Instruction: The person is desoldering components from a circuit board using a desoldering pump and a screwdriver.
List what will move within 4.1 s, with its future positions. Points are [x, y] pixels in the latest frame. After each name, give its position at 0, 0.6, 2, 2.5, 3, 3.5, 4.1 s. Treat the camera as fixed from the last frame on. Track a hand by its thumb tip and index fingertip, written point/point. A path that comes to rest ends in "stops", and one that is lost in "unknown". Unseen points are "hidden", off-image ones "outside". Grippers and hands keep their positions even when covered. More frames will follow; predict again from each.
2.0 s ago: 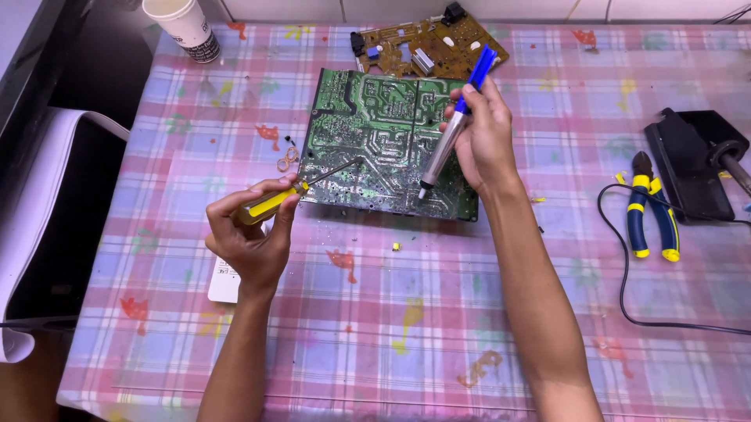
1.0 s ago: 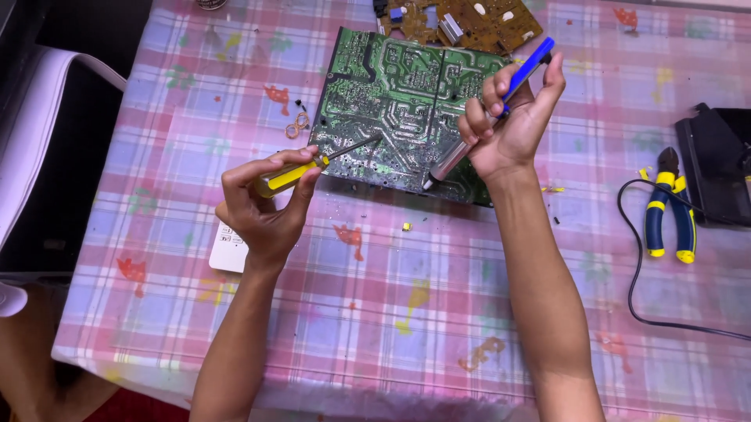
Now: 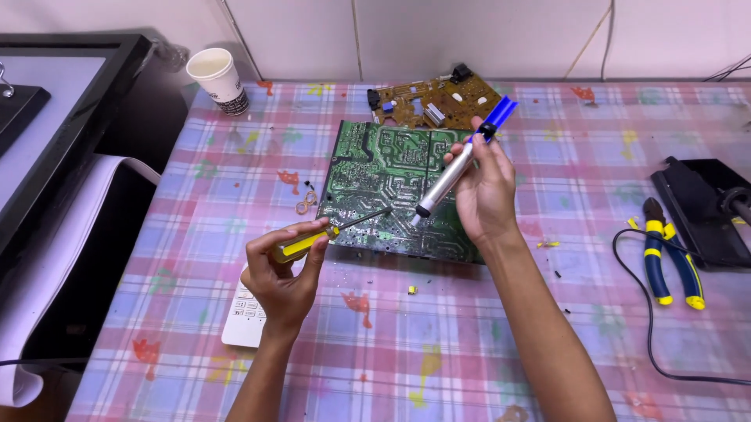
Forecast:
blue and silver desoldering pump: [464, 159] [454, 167] [460, 168] [449, 146] [355, 150] [306, 200] [292, 208]
yellow-handled screwdriver: [330, 232] [327, 231] [319, 236] [303, 236] [366, 182] [399, 210] [476, 239]
left hand: [327, 239]/[296, 233] [321, 238]/[290, 237] [316, 243]/[284, 242] [308, 252]/[275, 231] [377, 190]/[367, 168] [314, 194]/[287, 169] [286, 198]/[256, 189]
right hand: [480, 140]/[474, 125] [494, 139]/[458, 140] [481, 153]/[480, 115] [451, 150]/[462, 118] [381, 202]/[383, 168] [401, 216]/[408, 198] [461, 240]/[489, 232]

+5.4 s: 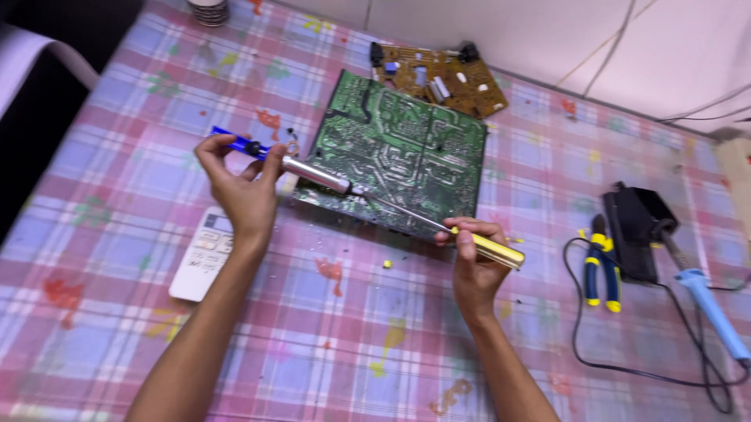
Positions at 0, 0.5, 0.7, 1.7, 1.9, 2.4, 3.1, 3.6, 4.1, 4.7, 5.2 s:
yellow-handled screwdriver: [456, 232] [457, 230] [453, 231] [444, 183] [439, 179] [451, 190] [459, 231] stops
left hand: [271, 141]/[224, 139] [272, 143]/[227, 143] [272, 143]/[226, 142] [278, 141]/[229, 138] [278, 143]/[229, 140] [278, 143]/[230, 141] [275, 147]/[233, 146] stops
right hand: [463, 229]/[462, 229] [467, 228]/[466, 229] [465, 229]/[464, 229] [434, 174]/[437, 175] [427, 170]/[429, 172] [448, 181]/[448, 182] [467, 224]/[464, 226] stops

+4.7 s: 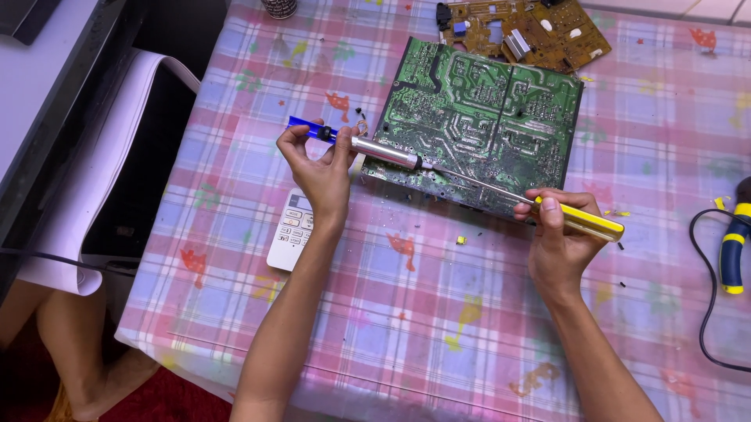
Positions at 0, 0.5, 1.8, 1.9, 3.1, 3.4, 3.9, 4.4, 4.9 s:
yellow-handled screwdriver: [540, 203] [542, 204] [524, 161] [513, 150] [541, 182] [540, 180] [539, 163] [522, 139] [539, 195]
left hand: [344, 130]/[311, 131] [344, 130]/[307, 132] [345, 138]/[306, 132] [345, 140]/[306, 134] [343, 138]/[306, 135] [343, 138]/[304, 135] [344, 134]/[304, 130] [344, 136]/[307, 134] [348, 126]/[297, 123]
right hand: [550, 196]/[552, 203] [549, 196]/[551, 198] [513, 154]/[518, 156] [503, 144]/[508, 146] [551, 173]/[547, 174] [551, 171]/[547, 174] [541, 151]/[541, 155] [515, 131]/[518, 134] [537, 194]/[543, 189]

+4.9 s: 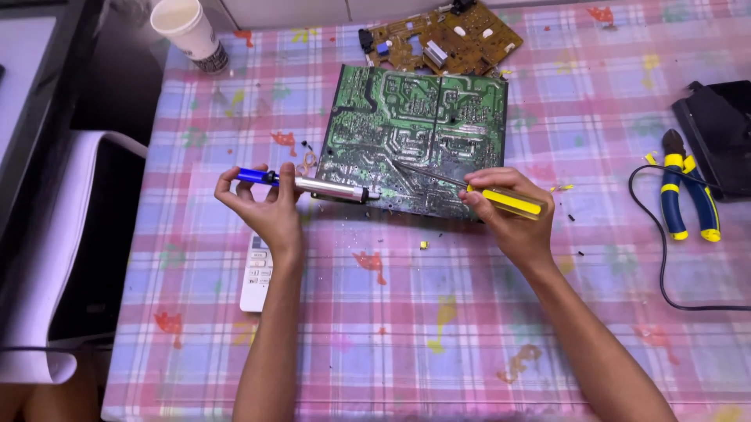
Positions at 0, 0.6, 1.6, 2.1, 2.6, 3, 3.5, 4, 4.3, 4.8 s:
blue and silver desoldering pump: [304, 184] [303, 186] [300, 187] [289, 180] [348, 127] [376, 123] [376, 102] [353, 101] [347, 105] [356, 126]
yellow-handled screwdriver: [472, 190] [476, 197] [477, 192] [477, 194] [523, 180] [532, 176] stops
left hand: [288, 163]/[238, 170] [280, 163]/[229, 176] [285, 167]/[237, 177] [279, 161]/[207, 173] [355, 109]/[331, 84] [346, 89]/[379, 102] [382, 87]/[356, 96] [332, 61]/[325, 63] [332, 64]/[310, 60] [359, 112]/[326, 99]
right hand: [469, 190]/[475, 184] [478, 191]/[480, 191] [481, 180]/[484, 188] [479, 183]/[481, 185] [531, 170]/[529, 174] [544, 167]/[540, 170] stops

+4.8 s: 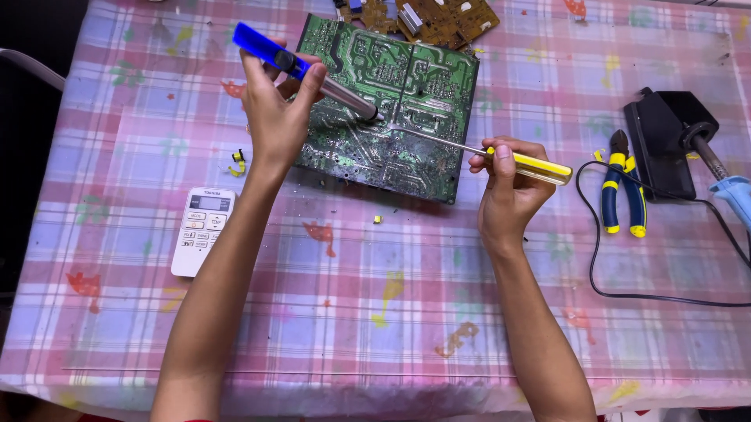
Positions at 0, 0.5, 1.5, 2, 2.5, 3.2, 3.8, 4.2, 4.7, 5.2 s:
blue and silver desoldering pump: [315, 80] [273, 112] [298, 131] [338, 58] [270, 107] [270, 117] [293, 91] [300, 58] [277, 86] [268, 111]
yellow-handled screwdriver: [492, 154] [480, 150] [478, 151] [485, 150] [477, 155] [467, 158] [474, 157] [472, 158] [468, 158] [444, 166]
left hand: [318, 64]/[283, 42] [288, 114]/[245, 94] [316, 126]/[294, 107] [347, 51]/[356, 61] [262, 93]/[255, 76] [222, 96]/[271, 100] [258, 46]/[268, 53] [274, 15]/[272, 31] [249, 58]/[241, 60] [228, 84]/[213, 91]
right hand: [502, 146]/[501, 147] [489, 147]/[490, 145] [489, 145]/[487, 145] [495, 147]/[494, 147] [486, 147]/[490, 148] [476, 151]/[479, 151] [484, 150]/[487, 151] [483, 150]/[486, 151] [478, 152]/[481, 153] [452, 160]/[455, 160]

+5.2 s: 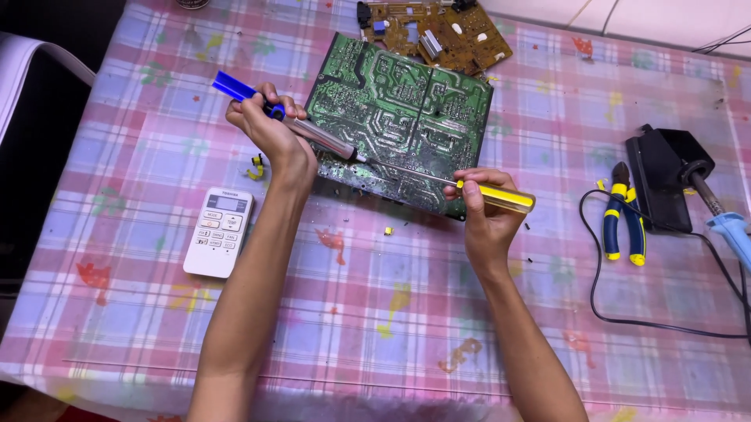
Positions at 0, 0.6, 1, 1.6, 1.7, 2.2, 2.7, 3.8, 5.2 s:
blue and silver desoldering pump: [291, 122] [289, 123] [288, 126] [284, 116] [284, 115] [286, 116] [286, 117] [284, 118] [335, 143]
yellow-handled screwdriver: [461, 185] [461, 182] [456, 186] [459, 185] [456, 187] [452, 186] [455, 187] [450, 179] [483, 176]
left hand: [257, 93]/[241, 99] [255, 93]/[238, 97] [256, 99]/[239, 104] [251, 96]/[240, 108] [251, 95]/[242, 109] [257, 97]/[243, 108] [257, 98]/[242, 109] [253, 99]/[241, 110] [378, 113]/[360, 104]
right hand: [469, 180]/[472, 180] [467, 177]/[466, 177] [463, 179]/[463, 181] [464, 180]/[464, 182] [461, 182]/[462, 182] [459, 183]/[460, 183] [461, 182]/[462, 183] [454, 170]/[455, 173] [486, 176]/[499, 173]

